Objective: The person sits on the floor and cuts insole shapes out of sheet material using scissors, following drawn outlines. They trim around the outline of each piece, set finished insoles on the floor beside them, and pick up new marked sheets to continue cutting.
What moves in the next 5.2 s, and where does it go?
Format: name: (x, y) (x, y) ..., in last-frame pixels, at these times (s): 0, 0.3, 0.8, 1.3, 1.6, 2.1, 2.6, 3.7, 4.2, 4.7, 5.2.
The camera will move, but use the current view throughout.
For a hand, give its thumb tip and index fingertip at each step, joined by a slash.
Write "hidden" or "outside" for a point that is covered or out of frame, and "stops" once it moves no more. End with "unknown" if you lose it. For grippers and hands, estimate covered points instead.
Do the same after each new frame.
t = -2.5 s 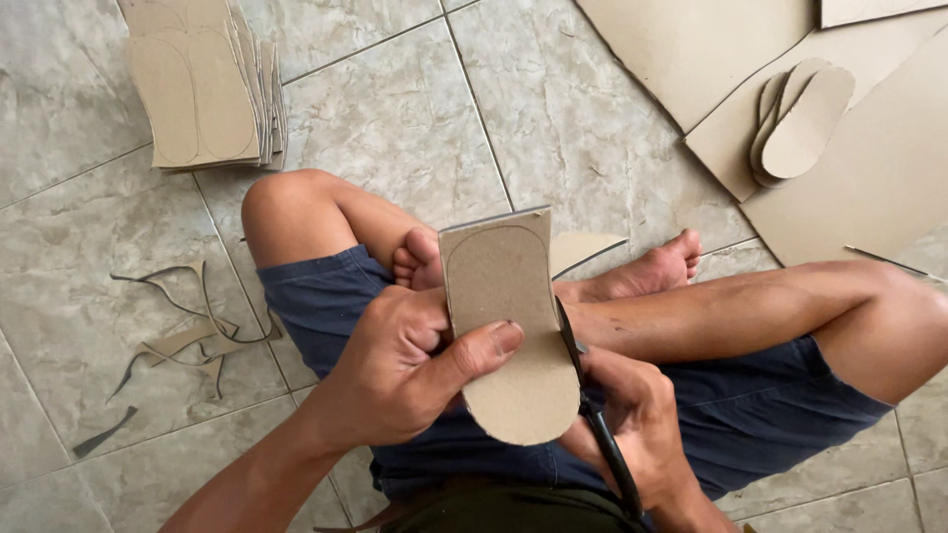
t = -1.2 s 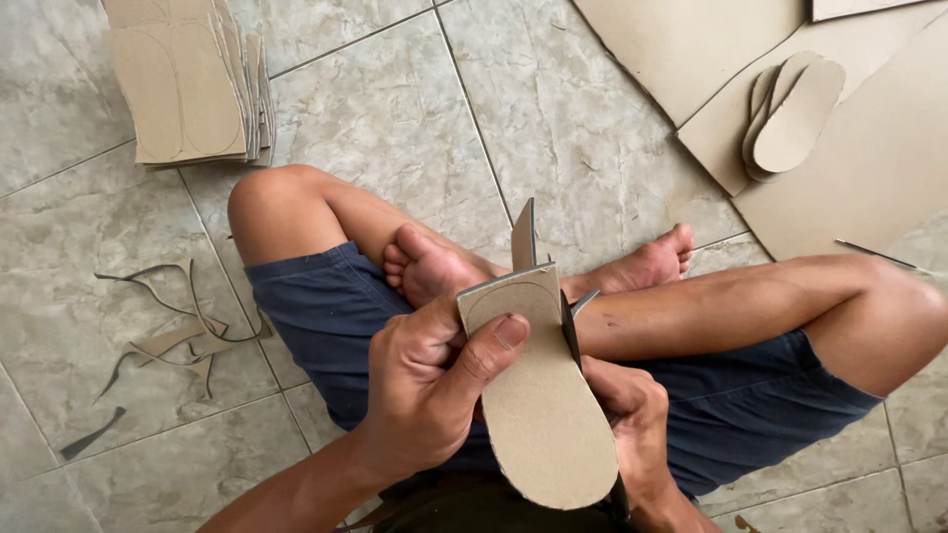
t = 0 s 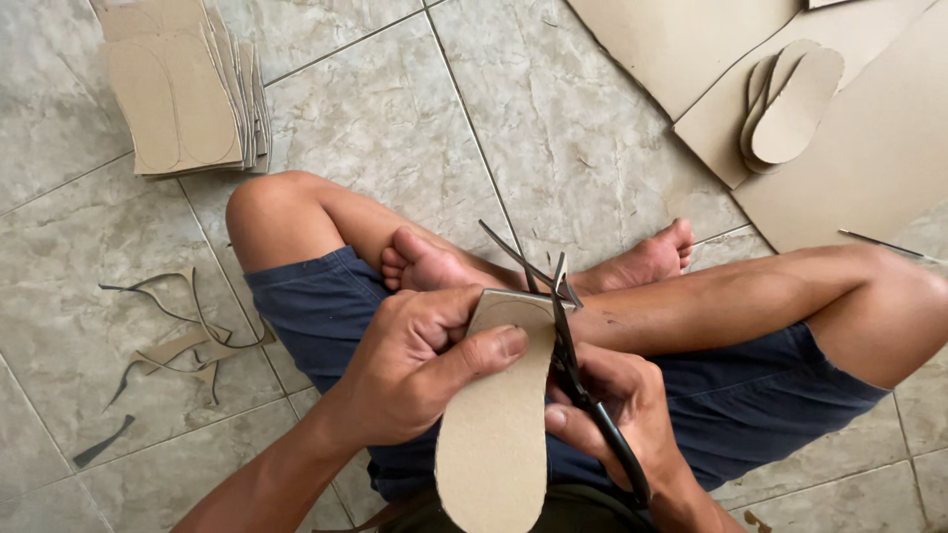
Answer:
black scissors: (572, 379) (570, 379) (566, 377) (573, 354) (575, 356) (578, 364) (572, 373) (588, 361) (632, 321) (647, 290) outside
tan insole piece with dark backing: (496, 407) (479, 409) (434, 390) (452, 327) (444, 325) (436, 312) (427, 300) (432, 290) (556, 289) (557, 260) outside
left hand: (513, 343)/(534, 343) (507, 342)/(533, 341) (504, 303)/(507, 327) (500, 300)/(517, 309) (499, 306)/(505, 321) (497, 307)/(497, 319) (494, 321)/(493, 331) (485, 313)/(491, 322) (514, 280)/(536, 253) (542, 289)/(558, 259) (577, 250)/(619, 193)
right hand: (545, 414)/(561, 402) (545, 418)/(540, 391) (544, 417)/(541, 386) (550, 389)/(534, 328) (560, 403)/(541, 354) (564, 412)/(540, 363) (565, 422)/(546, 366) (551, 394)/(565, 386) (575, 351)/(571, 341) (619, 297)/(608, 312) (924, 293)/outside

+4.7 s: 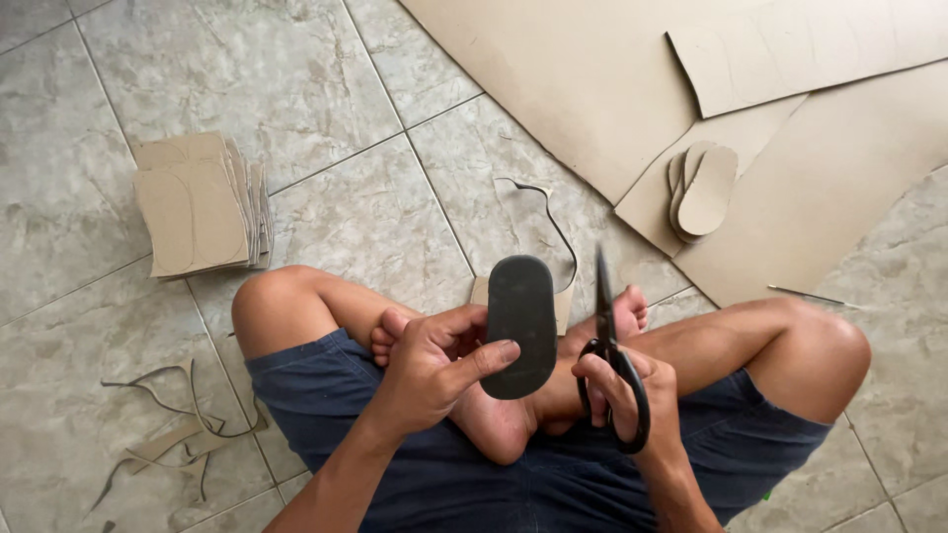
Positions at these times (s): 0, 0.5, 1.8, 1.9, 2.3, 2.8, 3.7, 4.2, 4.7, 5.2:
black scissors: (609, 349) outside (573, 441) (573, 436) (574, 435) (569, 430) (557, 434) (555, 399) (556, 412) (556, 417)
tan insole piece with dark backing: (520, 326) (869, 286) (711, 188) stops
tan sheet piece with drawn insole outline: (560, 303) (560, 303) (508, 407) (510, 410) (511, 415) (507, 444) (448, 452) (436, 369) (426, 378) (423, 366)
left hand: (512, 352)/(524, 326) (545, 318)/(574, 267) (504, 351)/(510, 355) (504, 356)/(512, 356) (505, 358)/(514, 358) (513, 385)/(523, 389) (496, 401)/(487, 413) (532, 365)/(514, 341) (489, 358)/(491, 376) (487, 363)/(485, 385)
right hand: (585, 357)/(579, 372) (817, 333)/(837, 326) (539, 419)/(526, 345) (538, 417)/(524, 355) (530, 428)/(538, 411) (529, 439)/(529, 412) (531, 467)/(523, 431) (536, 443)/(524, 394) (547, 456)/(522, 408) (551, 464)/(526, 418)

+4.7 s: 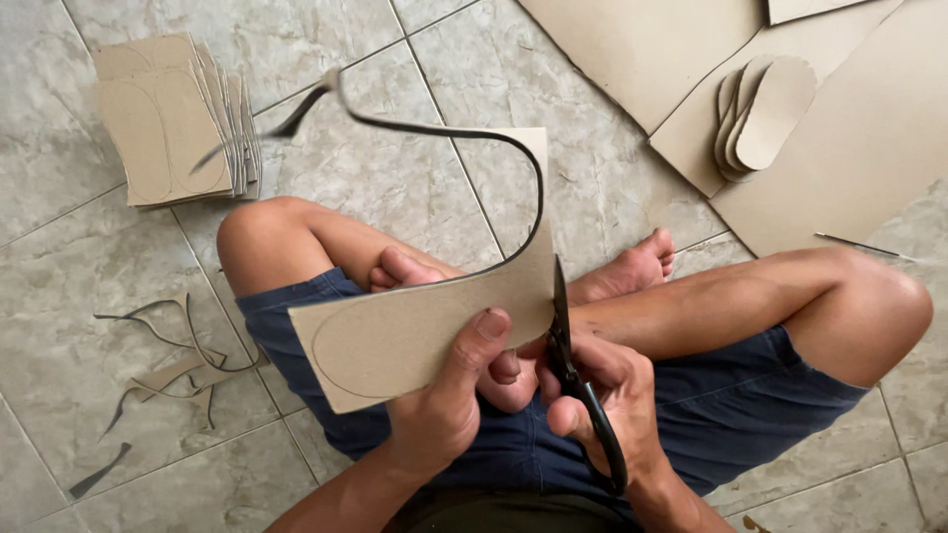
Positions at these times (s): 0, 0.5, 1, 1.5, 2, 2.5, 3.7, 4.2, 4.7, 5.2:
black scissors: (567, 370) (567, 376) (568, 381) (560, 383) (572, 396) (575, 406) (587, 407) (576, 405) (581, 406) (588, 379)
tan sheet piece with drawn insole outline: (422, 335) (418, 322) (418, 306) (411, 273) (461, 269) (482, 302) (512, 373) (502, 403) (498, 424) (467, 362)
left hand: (495, 314)/(497, 332) (493, 319)/(490, 343) (489, 327)/(481, 350) (476, 329)/(468, 337) (470, 304)/(477, 328) (480, 335)/(480, 360) (494, 348)/(513, 337) (501, 365)/(513, 384) (504, 382)/(522, 390) (497, 307)/(511, 301)
right hand: (556, 421)/(530, 362) (560, 431)/(534, 373) (569, 436)/(539, 379) (569, 448)/(530, 378) (569, 443)/(534, 348) (532, 422)/(540, 378) (545, 413)/(539, 389) (534, 413)/(534, 387) (541, 427)/(554, 407) (557, 419)/(545, 381)

